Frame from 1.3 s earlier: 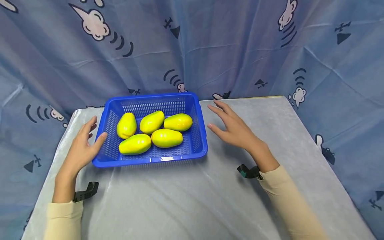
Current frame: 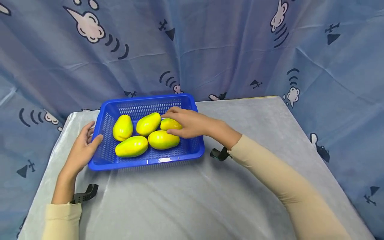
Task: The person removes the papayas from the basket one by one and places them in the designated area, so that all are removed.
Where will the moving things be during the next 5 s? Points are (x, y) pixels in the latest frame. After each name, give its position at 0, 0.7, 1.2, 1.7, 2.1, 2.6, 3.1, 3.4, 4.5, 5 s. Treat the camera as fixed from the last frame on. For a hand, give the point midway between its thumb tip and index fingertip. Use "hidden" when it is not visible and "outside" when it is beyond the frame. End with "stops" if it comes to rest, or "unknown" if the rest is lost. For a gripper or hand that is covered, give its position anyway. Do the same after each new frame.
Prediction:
yellow-green papaya: (164, 140) (164, 140) (163, 139) (162, 139) (163, 139) (162, 135) (165, 129) (168, 127) (202, 114) (218, 117)
right hand: (171, 125) (164, 132) (162, 138) (162, 141) (163, 139) (164, 135) (167, 129) (171, 125) (212, 110) (226, 112)

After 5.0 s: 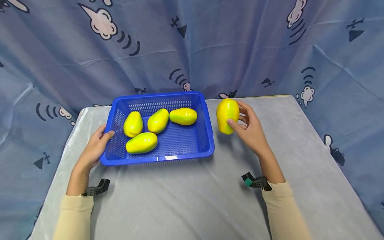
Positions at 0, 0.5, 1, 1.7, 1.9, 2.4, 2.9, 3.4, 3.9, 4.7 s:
right hand: (236, 111) (237, 114) (235, 118) (234, 118) (234, 118) (237, 114) (241, 116) stops

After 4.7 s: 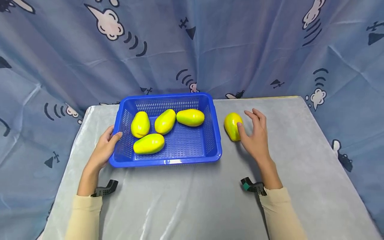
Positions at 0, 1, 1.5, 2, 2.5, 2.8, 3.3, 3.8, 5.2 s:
yellow-green papaya: (190, 118) (190, 118) (190, 118) (190, 118) (188, 117) (188, 118) (188, 116) (186, 113) (214, 109)
right hand: (249, 119) (218, 111) (196, 110) (189, 117) (187, 119) (188, 118) (188, 116) (189, 112) (219, 106)

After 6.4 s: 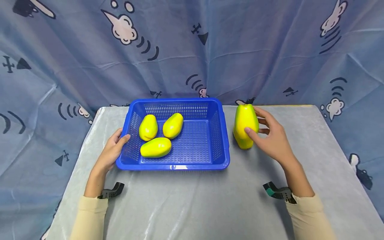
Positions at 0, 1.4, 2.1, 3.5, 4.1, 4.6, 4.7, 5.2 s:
yellow-green papaya: (247, 122) (264, 133) (266, 138) (262, 137) (265, 136) stops
right hand: (255, 118) (273, 130) (274, 134) (270, 133) (269, 130) (267, 126) (266, 125) (255, 123)

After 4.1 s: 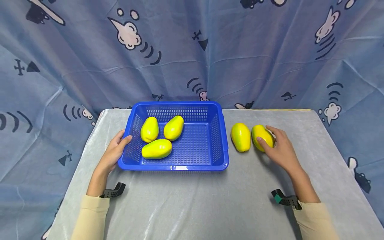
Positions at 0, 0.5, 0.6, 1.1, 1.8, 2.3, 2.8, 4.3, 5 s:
right hand: (268, 132) (266, 128) (265, 128) (254, 125) (234, 120) (219, 122) (204, 123) (178, 130) (178, 130)

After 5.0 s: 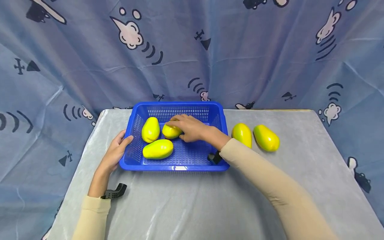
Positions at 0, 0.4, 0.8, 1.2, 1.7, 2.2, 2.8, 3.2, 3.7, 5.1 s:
yellow-green papaya: (173, 131) (173, 130) (173, 131) (175, 131) (180, 130) (184, 130) (189, 130) (199, 130) (213, 128) (249, 123)
right hand: (179, 130) (178, 131) (178, 130) (180, 130) (185, 129) (189, 129) (193, 128) (204, 127) (220, 125) (259, 120)

